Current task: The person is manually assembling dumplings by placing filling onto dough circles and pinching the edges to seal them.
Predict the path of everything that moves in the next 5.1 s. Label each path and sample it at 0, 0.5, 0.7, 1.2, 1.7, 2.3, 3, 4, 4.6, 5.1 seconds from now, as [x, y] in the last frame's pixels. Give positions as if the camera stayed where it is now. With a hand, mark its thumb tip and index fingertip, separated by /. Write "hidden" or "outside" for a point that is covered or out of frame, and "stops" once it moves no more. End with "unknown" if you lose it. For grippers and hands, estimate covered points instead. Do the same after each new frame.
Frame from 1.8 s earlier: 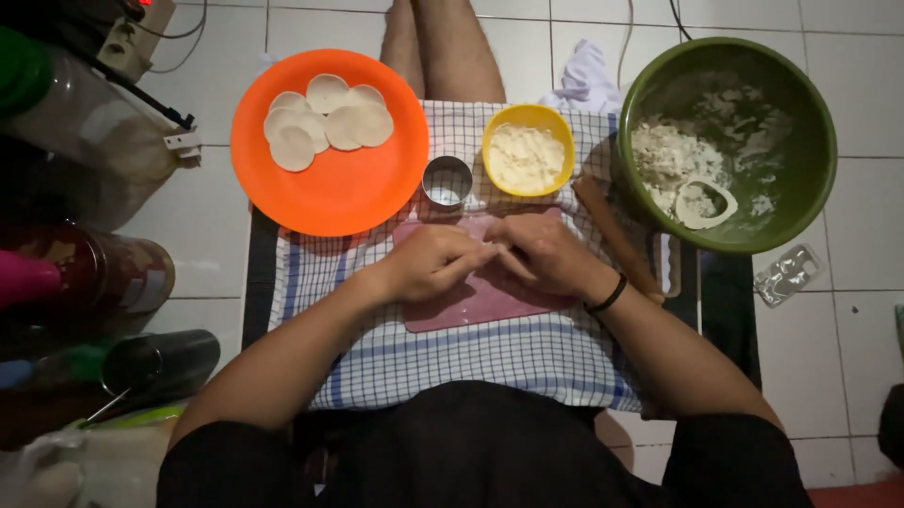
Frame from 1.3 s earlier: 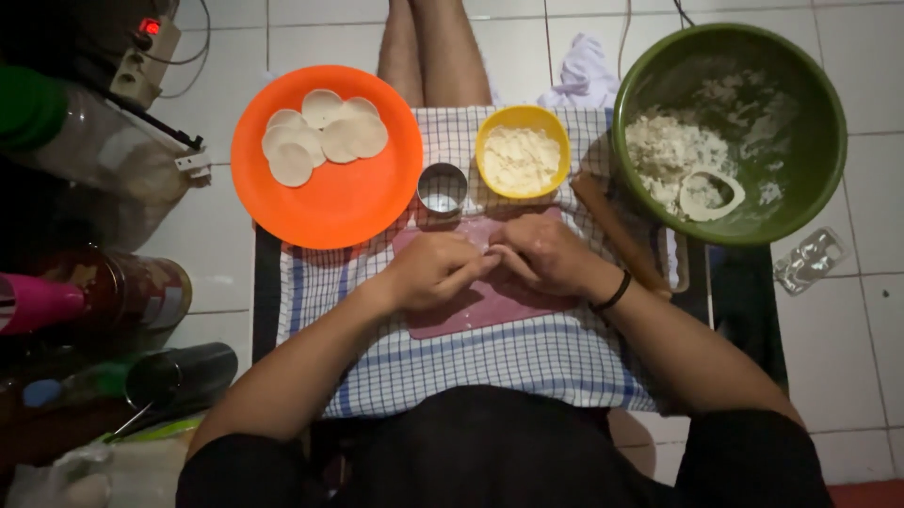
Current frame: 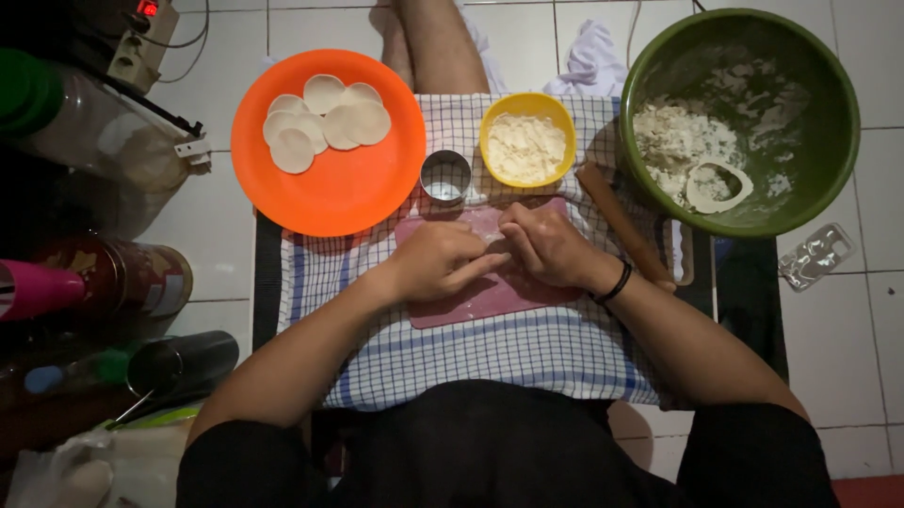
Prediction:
flat white dough circle: hidden hidden hidden hidden hidden hidden [464, 266] [481, 284] [469, 244] [457, 220]
left hand: [498, 261]/[460, 273] [497, 262]/[461, 272] [496, 261]/[460, 271] [494, 262]/[459, 271] [483, 260]/[469, 273] [473, 251]/[462, 272] [486, 289]/[466, 270] [483, 303]/[491, 294] [473, 262]/[479, 245] [469, 230]/[475, 221]
right hand: [504, 228]/[504, 231] [508, 229]/[479, 218] [504, 233]/[482, 202] [506, 229]/[491, 221] [495, 246]/[495, 236] [499, 235]/[501, 241] [498, 237]/[485, 214] [493, 247]/[493, 241] [494, 243]/[494, 230] [489, 242]/[487, 225]

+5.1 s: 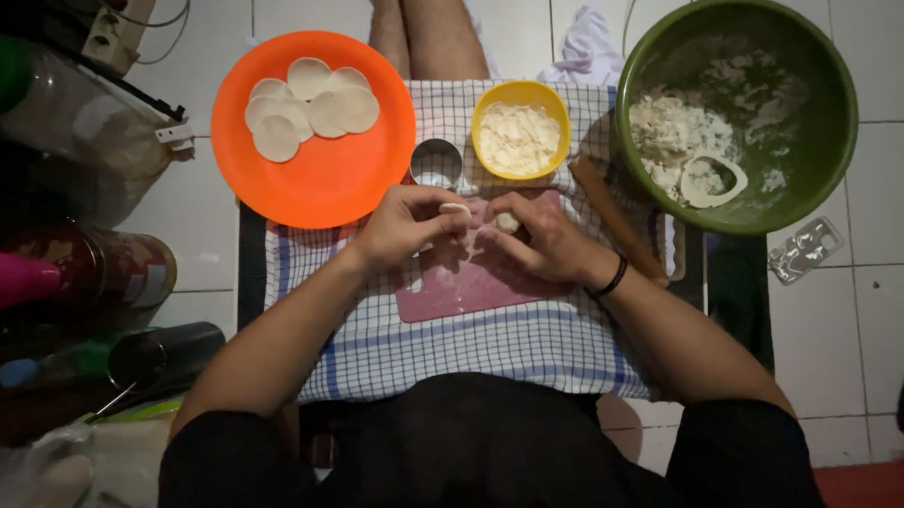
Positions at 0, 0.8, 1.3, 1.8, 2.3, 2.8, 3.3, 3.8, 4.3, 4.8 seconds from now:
flat white dough circle: [455, 210] [465, 226] [470, 237] [468, 262] [467, 263] [471, 261] [479, 272] [483, 273] [476, 272] hidden
left hand: [467, 222]/[473, 212] [468, 234]/[476, 234] [470, 237]/[477, 242] [477, 261]/[486, 248] [474, 261]/[479, 253] [484, 262]/[486, 263] [477, 288]/[485, 267] [486, 280]/[493, 272] [486, 271]/[491, 267] [486, 276]/[498, 264]
right hand: [487, 233]/[485, 217] [501, 226]/[500, 231] [505, 228]/[499, 225] [495, 226]/[484, 216] [494, 232]/[489, 223] [495, 231]/[486, 221] [498, 223]/[490, 214] [515, 206]/[502, 218] [523, 204]/[496, 209] [512, 208]/[502, 204]

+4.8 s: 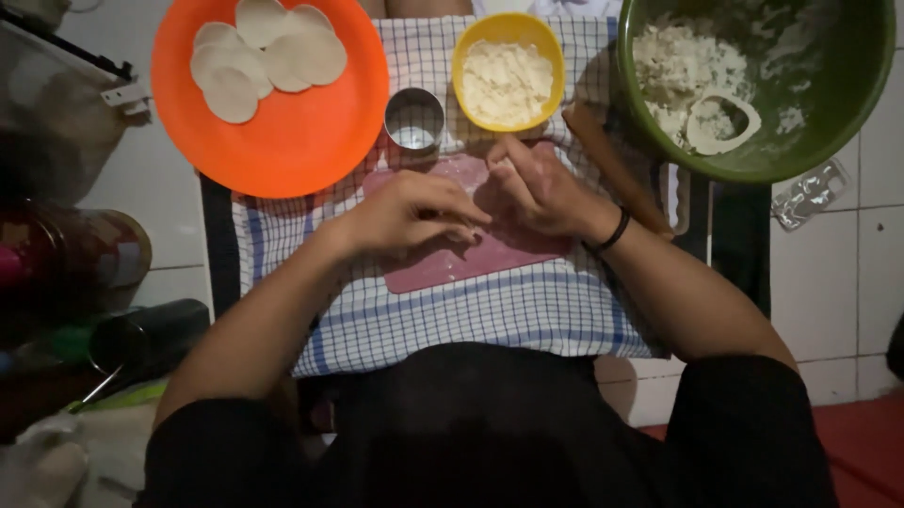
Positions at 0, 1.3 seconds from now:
right hand: [496, 169]/[486, 166] [487, 177]/[466, 168]

